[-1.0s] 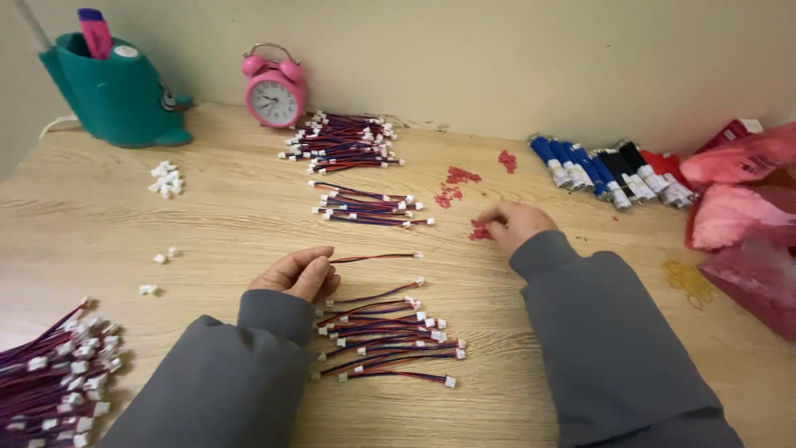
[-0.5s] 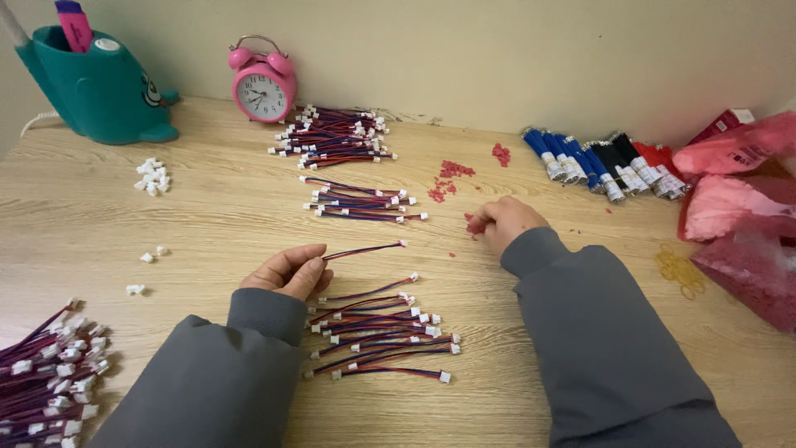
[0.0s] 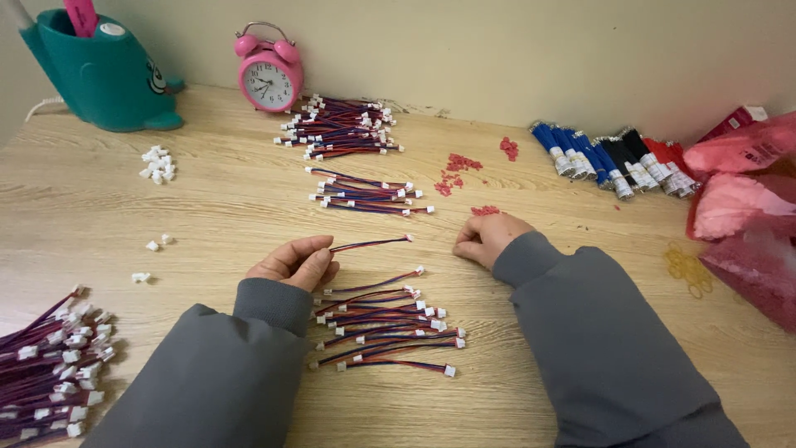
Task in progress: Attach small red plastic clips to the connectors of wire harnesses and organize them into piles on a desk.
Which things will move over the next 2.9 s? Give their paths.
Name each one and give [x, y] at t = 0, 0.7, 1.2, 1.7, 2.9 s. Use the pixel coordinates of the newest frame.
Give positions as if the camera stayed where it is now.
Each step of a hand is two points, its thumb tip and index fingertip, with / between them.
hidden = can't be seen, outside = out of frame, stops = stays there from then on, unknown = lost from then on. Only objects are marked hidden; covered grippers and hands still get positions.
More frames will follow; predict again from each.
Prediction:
small red plastic clip: [454, 253] [394, 250] [337, 247] [340, 250] hidden
right hand: [458, 251]/[461, 247] [362, 239]/[354, 218] [334, 245]/[330, 239] [337, 249]/[339, 238] [344, 257]/[339, 254]

